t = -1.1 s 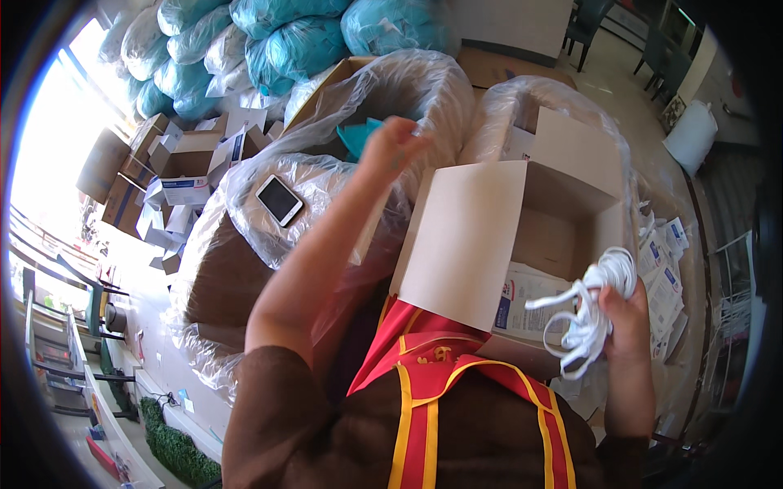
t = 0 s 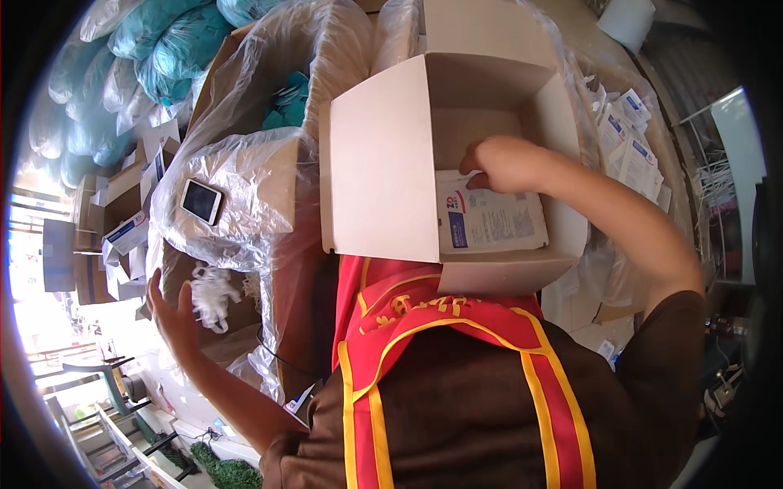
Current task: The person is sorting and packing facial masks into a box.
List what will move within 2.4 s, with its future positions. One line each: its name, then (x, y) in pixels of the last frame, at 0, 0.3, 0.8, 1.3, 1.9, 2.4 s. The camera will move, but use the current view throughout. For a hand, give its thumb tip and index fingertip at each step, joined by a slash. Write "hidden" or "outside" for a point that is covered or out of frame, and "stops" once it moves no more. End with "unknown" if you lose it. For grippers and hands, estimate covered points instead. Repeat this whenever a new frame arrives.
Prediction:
white printed mask wrapper: (489, 214) (492, 217) (499, 206) (465, 217) (486, 213) (512, 212)
teal folded face mask: hidden hidden hidden (499, 216) (452, 172) (292, 174)
left hand: (180, 283)/(156, 267) (278, 202)/(273, 178) (482, 155)/(476, 161) (380, 115)/(369, 117) (441, 186)/(449, 159) (203, 160)/(204, 138)
right hand: (476, 187)/(470, 175) (481, 195)/(482, 182) (505, 173)/(518, 166) (521, 272)/(546, 267) (487, 176)/(506, 170) (476, 190)/(470, 171)

